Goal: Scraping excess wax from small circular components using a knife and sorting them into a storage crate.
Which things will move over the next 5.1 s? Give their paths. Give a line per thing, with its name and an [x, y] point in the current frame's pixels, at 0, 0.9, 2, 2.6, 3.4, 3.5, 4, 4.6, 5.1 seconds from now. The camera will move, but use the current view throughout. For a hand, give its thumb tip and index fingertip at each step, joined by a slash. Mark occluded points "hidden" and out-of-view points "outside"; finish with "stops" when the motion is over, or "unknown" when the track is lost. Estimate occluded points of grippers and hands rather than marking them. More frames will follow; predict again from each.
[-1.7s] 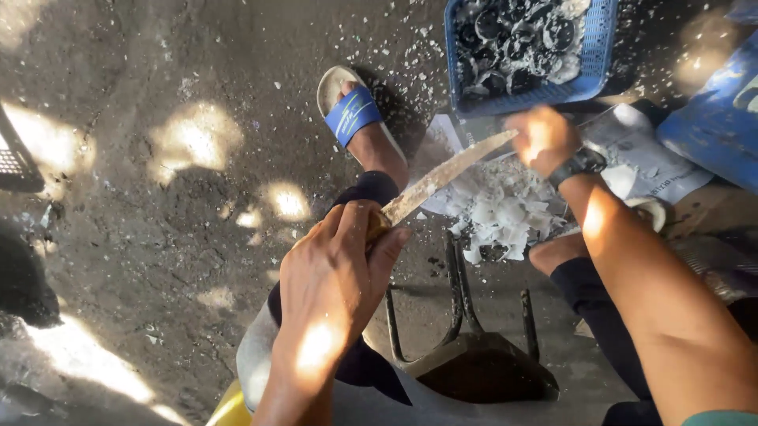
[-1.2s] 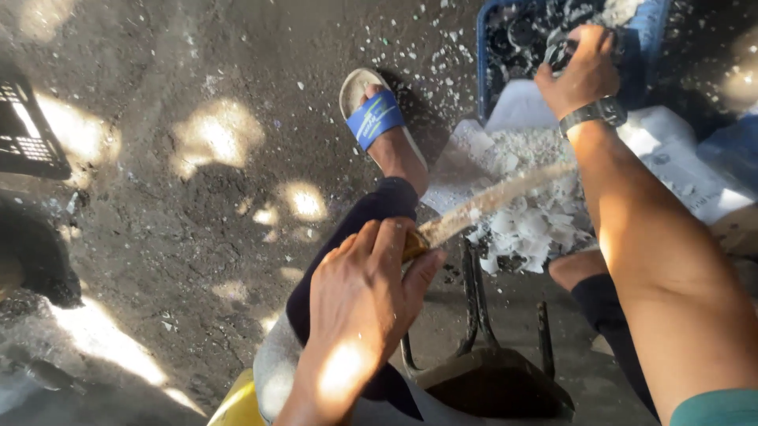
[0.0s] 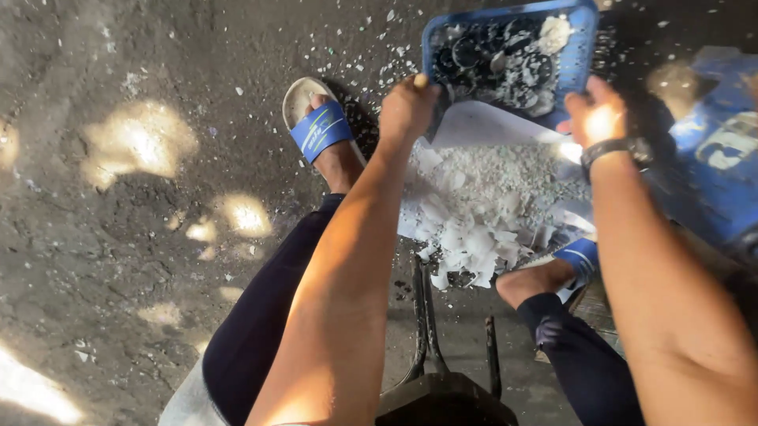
knife with wooden handle: [422, 83] [453, 204] [468, 280] [410, 195] [374, 147] [380, 132] hidden hidden [583, 407]
blue plastic basket: [507, 65] [536, 188] [573, 244] [543, 242] [511, 165] [525, 123] [492, 76] [420, 98] [420, 98]
small round wax-coated mold: hidden [577, 229] hidden hidden [571, 264] [569, 258] [554, 263] [557, 259] [591, 384]
left hand: [434, 87]/[425, 92] [432, 215]/[436, 197] [454, 279]/[462, 247] [451, 227]/[456, 207] [419, 160]/[415, 162] [428, 139]/[426, 145] [389, 83]/[398, 82] [393, 129]/[393, 155] outside/[519, 392]
right hand: [572, 95]/[567, 91] [611, 199]/[592, 198] [642, 215]/[639, 220] [644, 226]/[653, 206] [576, 242]/[575, 247] [576, 239]/[571, 241] [553, 241]/[555, 247] [562, 248]/[556, 246] [639, 382]/[599, 366]

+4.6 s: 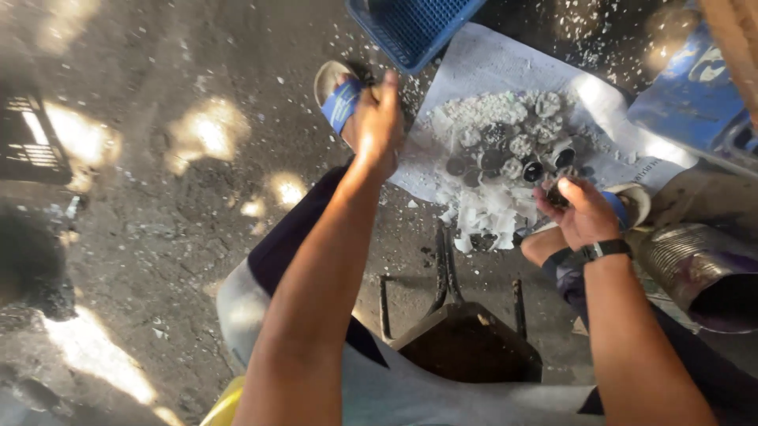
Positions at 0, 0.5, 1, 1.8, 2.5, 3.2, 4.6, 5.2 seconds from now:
knife with wooden handle: hidden [570, 294] [558, 281] [571, 261] [559, 234] [568, 239] [595, 240] [574, 209]
small round wax-coated mold: [559, 195] [586, 288] [566, 255] [585, 260] [573, 239] [587, 249] [598, 234] [579, 237]
left hand: [391, 73]/[395, 101] [543, 310]/[516, 296] [546, 293]/[513, 287] [560, 273]/[530, 279] [549, 230]/[526, 264] [549, 255]/[548, 234] [596, 251]/[556, 254] [574, 209]/[547, 227]
right hand: [562, 184]/[557, 183] [629, 279]/[592, 270] [580, 244]/[575, 243] [651, 254]/[599, 244] [627, 235]/[583, 210] [648, 244]/[579, 229] [660, 235]/[613, 212] [582, 222]/[594, 196]

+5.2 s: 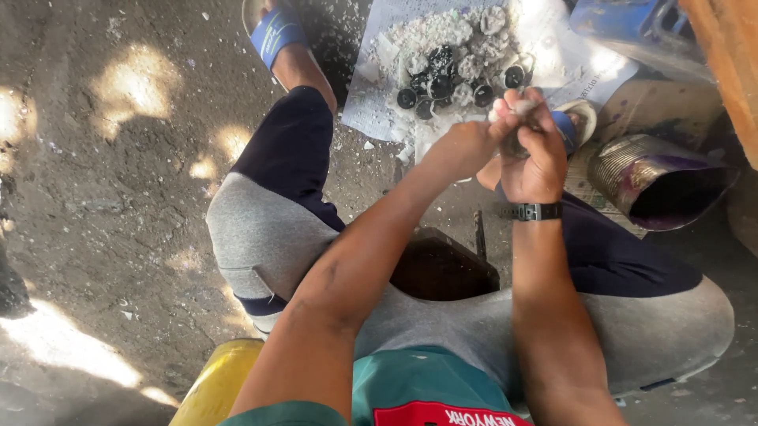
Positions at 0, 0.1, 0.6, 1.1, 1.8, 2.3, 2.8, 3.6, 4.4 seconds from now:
knife with wooden handle: [516, 115] [530, 105] [449, 147] [459, 165] [478, 108] [499, 144] [480, 139] [511, 112] [493, 128]
small round wax-coated mold: [519, 137] [519, 140] [520, 119] hidden hidden hidden hidden hidden hidden
small round wax-coated mold: hidden hidden hidden hidden [490, 116] [509, 132] [498, 133] [510, 117] [485, 126]
left hand: [514, 112]/[494, 140] [507, 108]/[494, 146] [438, 165]/[422, 180] [430, 183]/[453, 178] [465, 148]/[447, 145] [486, 150]/[481, 167] [473, 145]/[449, 153] [493, 124]/[477, 150] [462, 144]/[455, 141]
right hand: [520, 121]/[531, 93] [521, 133]/[530, 96] [525, 102]/[528, 98] [458, 10]/[457, 4] [497, 111]/[490, 113] [568, 125]/[509, 101] [528, 116]/[516, 124] [511, 114]/[522, 92] [506, 105]/[495, 107]

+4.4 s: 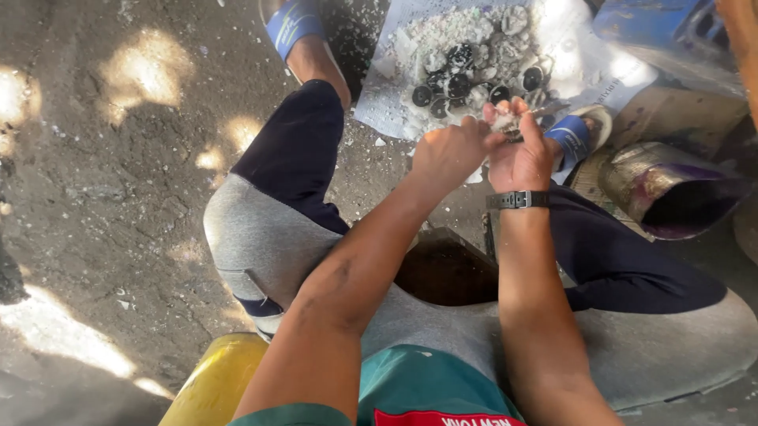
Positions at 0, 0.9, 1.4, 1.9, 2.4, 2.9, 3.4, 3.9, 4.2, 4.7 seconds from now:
knife with wooden handle: [515, 128] [471, 151] [462, 140] [502, 89] [535, 123] [523, 126] [521, 101] [546, 113] [543, 118] [515, 125]
small round wax-coated mold: [508, 125] outside hidden hidden hidden hidden hidden hidden hidden hidden
small round wax-coated mold: hidden hidden hidden [530, 102] [536, 121] [529, 120] [535, 101] [543, 98] [541, 103] [528, 112]
left hand: [483, 143]/[475, 139] [453, 160]/[465, 155] [459, 142]/[434, 171] [479, 123]/[451, 139] [514, 132]/[501, 150] [514, 137]/[490, 162] [512, 111]/[500, 152] [522, 127]/[504, 152] [526, 135]/[499, 154] [507, 133]/[481, 140]
right hand: [531, 104]/[518, 107] outside [473, 42]/[482, 15] [540, 94]/[545, 90] [567, 92]/[536, 95] [567, 96]/[522, 118] [565, 92]/[537, 93] [585, 91]/[537, 84] [605, 98]/[547, 92] [574, 84]/[561, 102]

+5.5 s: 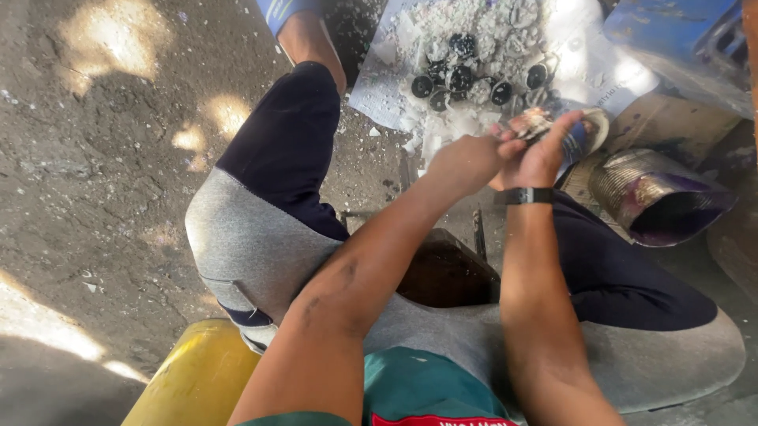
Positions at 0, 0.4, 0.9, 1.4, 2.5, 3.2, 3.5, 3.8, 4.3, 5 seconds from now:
knife with wooden handle: [527, 133] [515, 109] [510, 106] [481, 107] [462, 111] [533, 117] [524, 129] [516, 124] [527, 96] [520, 119]
small round wax-coated mold: [534, 124] [533, 130] [529, 127] [575, 77] hidden hidden hidden hidden hidden hidden
small round wax-coated mold: hidden hidden hidden hidden [523, 24] [541, 106] [533, 113] [525, 121] [543, 113] [532, 116]
left hand: [517, 158]/[496, 165] [497, 131]/[466, 152] [495, 116]/[467, 141] [472, 124]/[448, 147] [446, 116]/[434, 135] [520, 126]/[501, 160] [517, 138]/[493, 166] [503, 138]/[481, 149] [515, 105]/[494, 134] [504, 130]/[477, 145]
right hand: [575, 114]/[528, 120] [557, 114]/[537, 104] [545, 104]/[539, 98] [583, 74]/[591, 69] [514, 26]/[541, 8] [588, 88]/[541, 87] [570, 89]/[522, 112] [563, 88]/[516, 108] [563, 101]/[538, 92] [567, 99]/[530, 104]

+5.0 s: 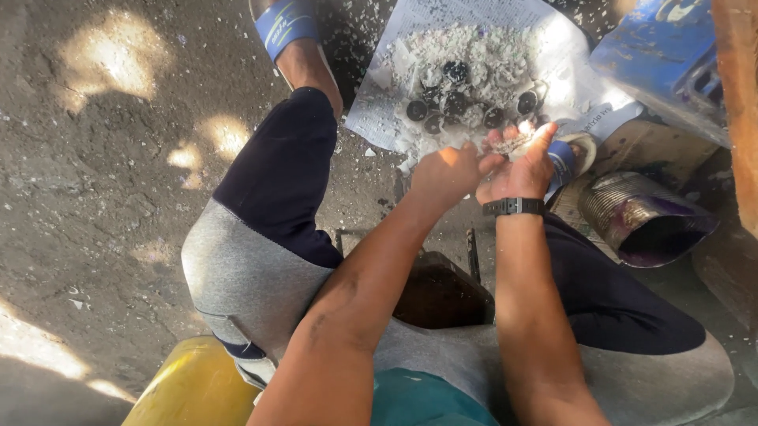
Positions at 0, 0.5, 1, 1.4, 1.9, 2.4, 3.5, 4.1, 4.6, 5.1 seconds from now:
knife with wooden handle: [506, 144] [507, 145] [518, 135] [542, 141] [526, 140] [521, 132] [530, 141] [459, 106] [457, 101] [437, 99]
small round wax-coated mold: [518, 142] [525, 143] [528, 132] [538, 134] [530, 133] [523, 137] [545, 144] [539, 111] hidden hidden
left hand: [491, 155]/[466, 168] [463, 171]/[466, 165] [504, 143]/[482, 162] [525, 146]/[505, 164] [512, 143]/[489, 162] [507, 137]/[485, 160] [516, 154]/[485, 176] [456, 123]/[448, 158] [447, 123]/[437, 162] [430, 113]/[434, 146]
right hand: [550, 127]/[515, 130] [505, 152]/[507, 129] [539, 133]/[530, 109] [573, 117]/[532, 109] [562, 118]/[520, 126] [527, 125]/[519, 124] [577, 138]/[528, 134] [539, 100]/[543, 113] outside [522, 70]/[525, 49]

